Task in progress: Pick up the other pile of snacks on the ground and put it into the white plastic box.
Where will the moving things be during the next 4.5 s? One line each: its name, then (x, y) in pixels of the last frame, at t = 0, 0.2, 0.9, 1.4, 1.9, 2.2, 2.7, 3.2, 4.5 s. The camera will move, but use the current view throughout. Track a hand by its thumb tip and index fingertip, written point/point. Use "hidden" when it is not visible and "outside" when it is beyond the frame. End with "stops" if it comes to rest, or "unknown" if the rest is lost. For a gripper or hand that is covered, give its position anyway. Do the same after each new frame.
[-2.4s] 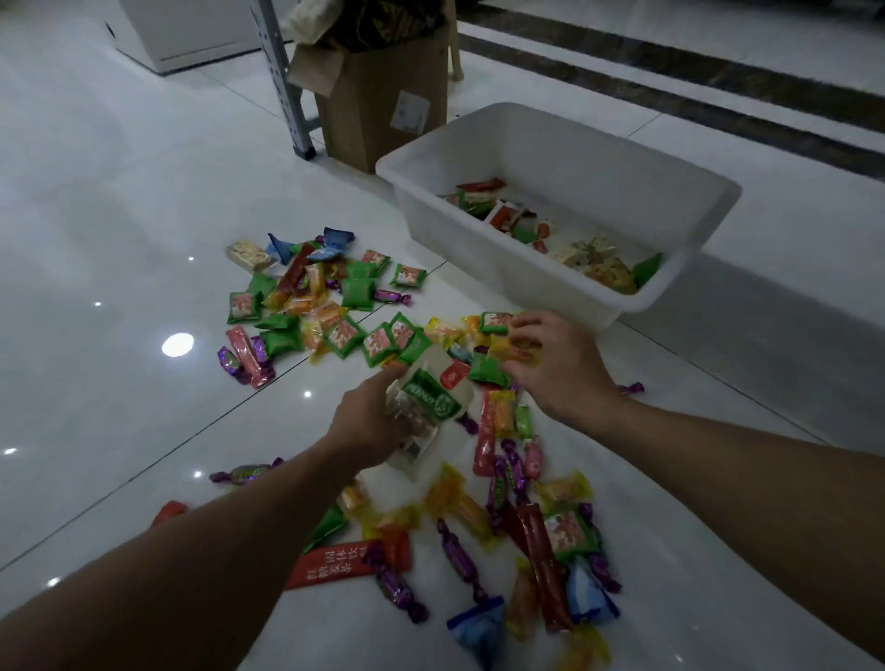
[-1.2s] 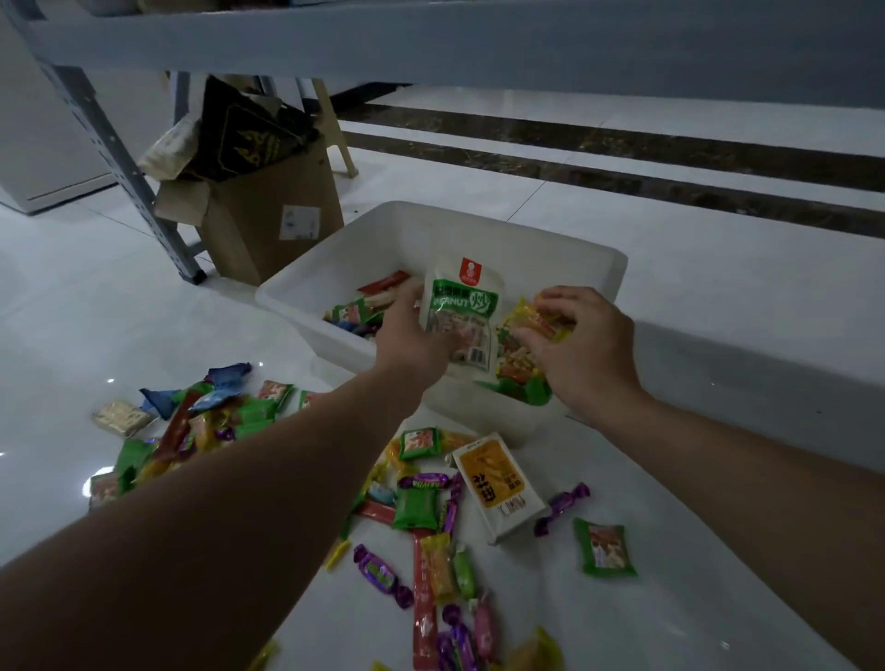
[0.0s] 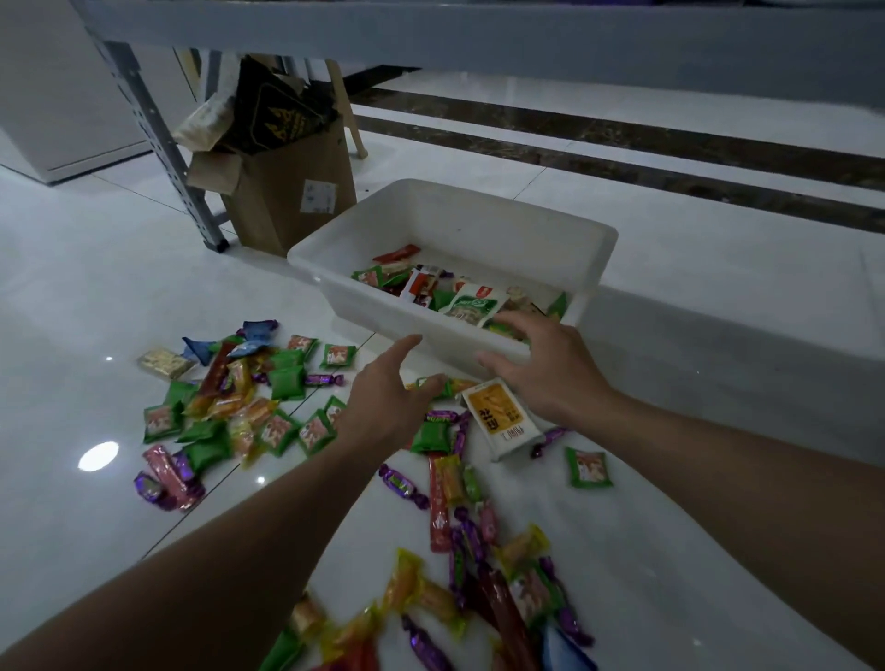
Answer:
bunch of purple candies: (466, 541) (466, 541) (466, 541) (472, 542) (469, 552) (471, 551) (476, 545) (448, 511) (489, 269)
pink and yellow candies: (507, 540) (507, 540) (507, 540) (501, 535) (499, 528) (504, 532) (519, 538) (513, 510) (544, 266)
left hand: (445, 370)/(419, 324) (459, 396)/(432, 352) (449, 571)/(459, 504) (468, 567)/(482, 509) (474, 568)/(464, 515) (475, 568)/(461, 521) (459, 554)/(463, 525) (440, 517)/(442, 508) (488, 265)/(486, 265)
right hand: (477, 347)/(492, 309) (492, 407)/(510, 364) (517, 547)/(487, 503) (522, 547)/(497, 521) (509, 536)/(485, 505) (509, 548)/(505, 513) (526, 556)/(525, 521) (512, 529)/(514, 499) (531, 275)/(549, 264)

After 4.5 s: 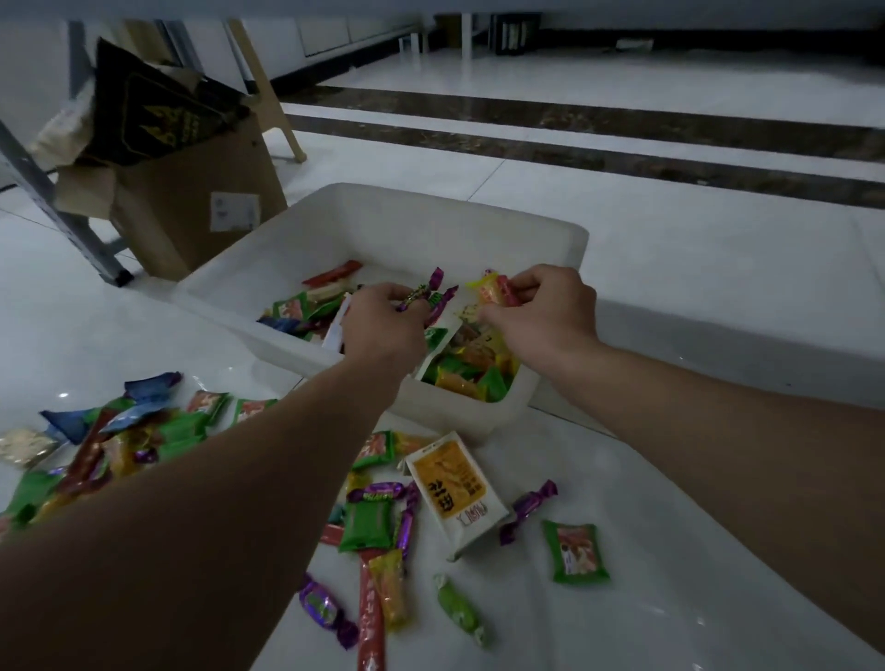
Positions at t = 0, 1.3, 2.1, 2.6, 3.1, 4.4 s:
bunch of purple candies: (427, 296) (449, 364) (449, 364) (449, 364) (449, 364) hidden
purple twist candy: (528, 509) (528, 509) (528, 509) (538, 499) (537, 497) (446, 305)
green square snack packet: (575, 551) (575, 551) (575, 551) (570, 543) (579, 543) (512, 321)
left hand: (421, 294)/(420, 293) (290, 503)/(272, 447) (502, 532)/(481, 478) (537, 502)/(516, 481) (535, 507)/(517, 489) (450, 307)/(437, 313)
right hand: (478, 305)/(502, 287) (327, 494)/(360, 424) (577, 563)/(573, 508) (567, 552)/(563, 509) (568, 548)/(581, 526) (507, 316)/(521, 307)

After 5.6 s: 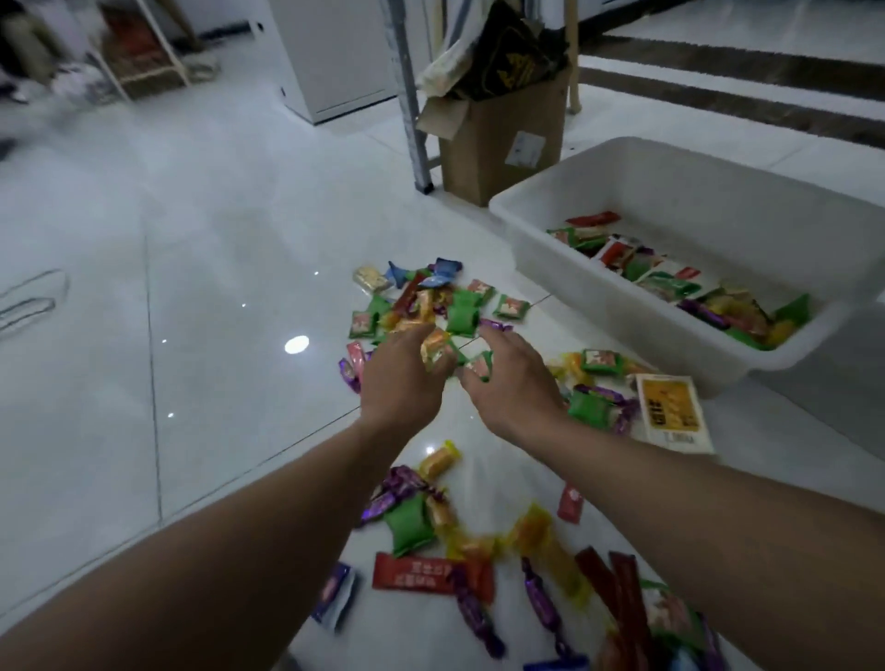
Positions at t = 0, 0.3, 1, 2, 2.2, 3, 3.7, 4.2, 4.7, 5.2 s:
purple and green twist candy: hidden (396, 480) (358, 476) (524, 335) (611, 307) (723, 279) hidden hidden hidden hidden
yellow-orange wrapped candy: (438, 461) (438, 461) (428, 446) (581, 352) (688, 331) (784, 285) hidden hidden hidden hidden
left hand: (454, 347)/(431, 318) (396, 420)/(375, 386) (361, 484)/(365, 444) (519, 347)/(525, 323) (603, 317)/(609, 293) (708, 282)/(714, 266) (599, 274)/(588, 245) (347, 391)/(329, 360) (288, 522)/(268, 479) (267, 554)/(267, 509)
right hand: (457, 358)/(479, 321) (430, 443)/(432, 402) (436, 454)/(429, 437) (568, 358)/(580, 349) (665, 339)/(679, 328) (767, 291)/(787, 277) (640, 304)/(653, 275) (365, 438)/(378, 391) (321, 518)/(317, 471) (336, 519)/(317, 505)

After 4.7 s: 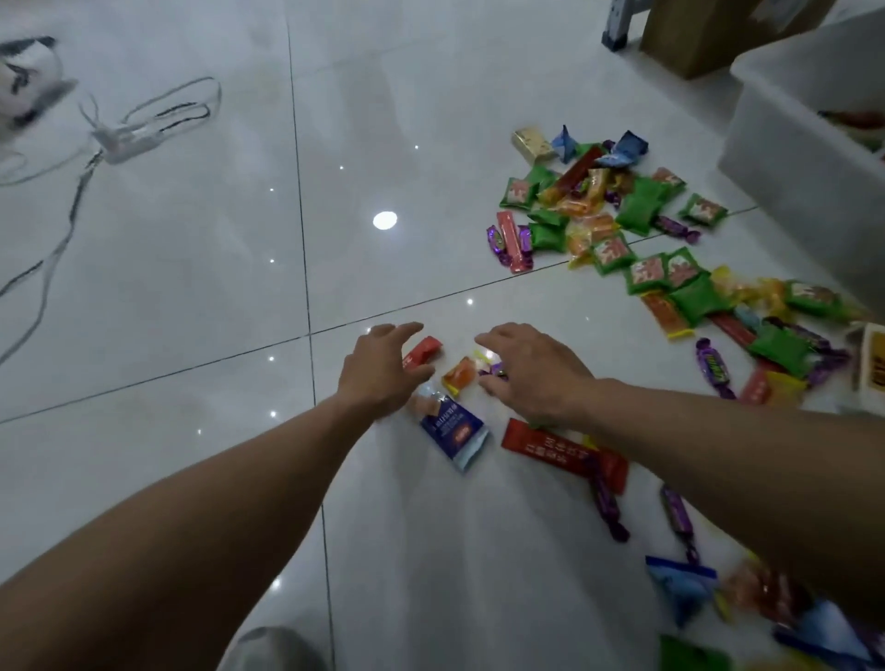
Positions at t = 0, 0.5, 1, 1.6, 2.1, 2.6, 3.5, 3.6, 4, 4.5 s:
red stick sachet: (420, 354) (410, 359) (422, 328) (632, 265) outside outside stops
orange jelly candy: (460, 374) (459, 380) (472, 338) (705, 276) outside outside hidden hidden hidden hidden
left hand: (435, 365)/(418, 322) (405, 388)/(407, 349) (409, 344)/(413, 317) (621, 276)/(627, 250) outside outside (625, 219)/(611, 176) (555, 256)/(541, 214) (480, 388)/(475, 323) (438, 417)/(460, 375)
right hand: (477, 369)/(474, 326) (473, 376)/(454, 360) (472, 341)/(473, 331) (691, 275)/(701, 266) outside outside (685, 226)/(739, 186) (613, 251)/(663, 213) (501, 315)/(540, 275) (521, 387)/(511, 336)

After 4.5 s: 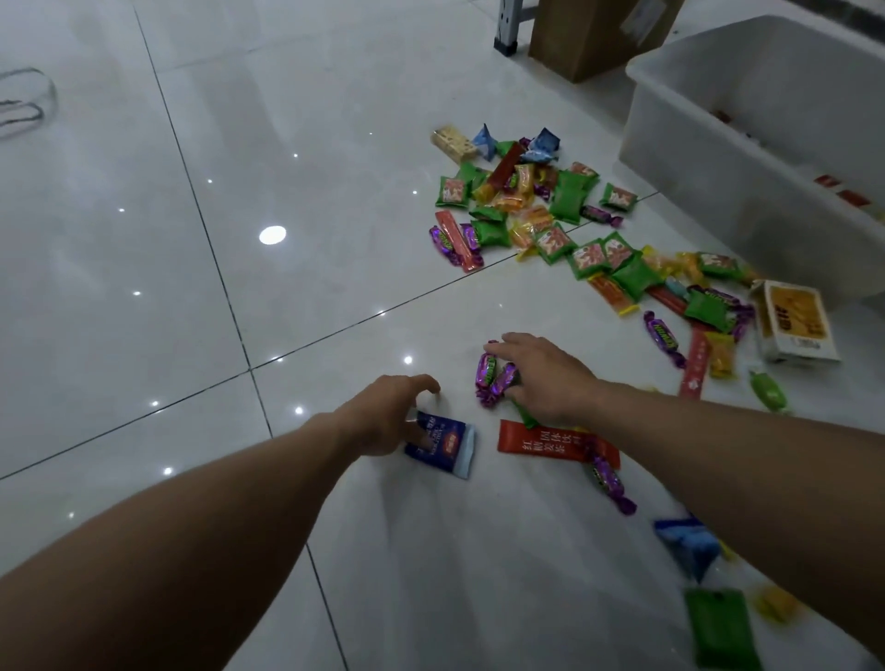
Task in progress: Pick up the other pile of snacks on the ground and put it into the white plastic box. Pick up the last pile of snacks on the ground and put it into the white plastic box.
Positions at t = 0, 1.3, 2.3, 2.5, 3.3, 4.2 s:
blue cracker packet: (440, 443) (537, 298) (867, 144) outside hidden hidden
pair of purple candies: (494, 378) (612, 261) outside outside hidden hidden
left hand: (427, 433)/(438, 385) (530, 297)/(530, 284) outside/(869, 131) outside outside unknown
right hand: (507, 385)/(485, 336) (603, 283)/(627, 260) outside outside outside unknown

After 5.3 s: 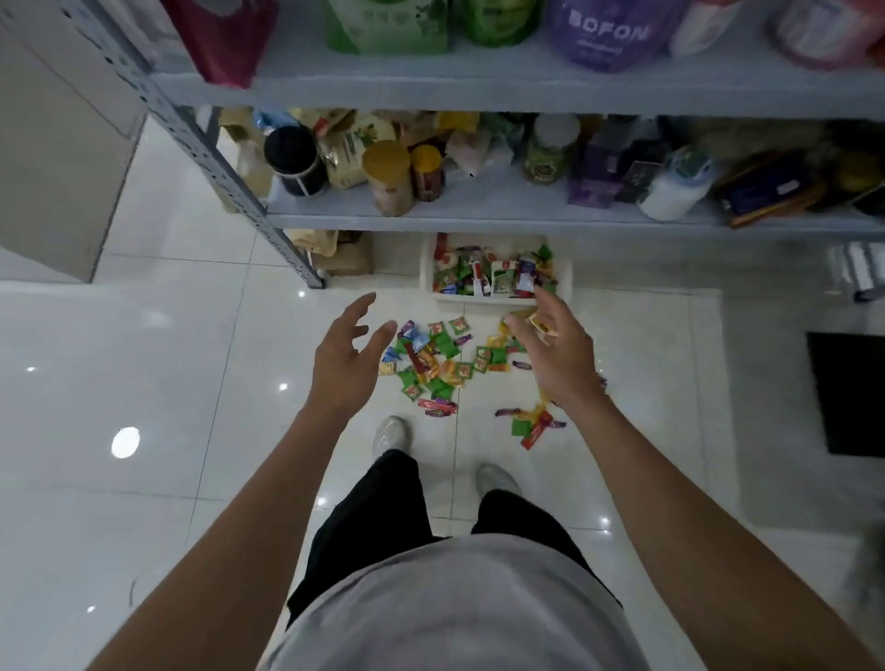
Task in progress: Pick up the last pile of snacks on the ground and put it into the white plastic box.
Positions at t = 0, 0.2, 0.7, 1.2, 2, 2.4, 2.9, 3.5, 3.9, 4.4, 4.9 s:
blue triangular snack packet: (420, 338) (420, 338) (420, 338) (420, 338) (421, 337) (420, 331) (419, 304) (448, 278) (452, 268) (448, 286) hidden
green snack packets: (446, 344) (446, 344) (446, 344) (446, 344) (442, 342) (446, 338) (455, 314) (468, 286) (471, 270) (468, 283) hidden
left hand: (389, 319)/(373, 292) (362, 306)/(354, 283) (401, 311)/(396, 296) (425, 346)/(421, 330) (424, 345)/(421, 330) (423, 340)/(420, 325) (422, 314)/(420, 297) (448, 286)/(446, 268) (449, 276)/(448, 258) (449, 278)/(449, 263) (476, 291)/(477, 275)
right hand: (512, 312)/(534, 283) (484, 311)/(509, 292) (455, 326)/(469, 312) (450, 341)/(457, 326) (439, 349)/(440, 336) (440, 345)/(443, 334) (447, 320)/(454, 309) (460, 290)/(470, 281) (463, 275)/(471, 266) (471, 272)/(480, 259) (490, 292)/(500, 280)

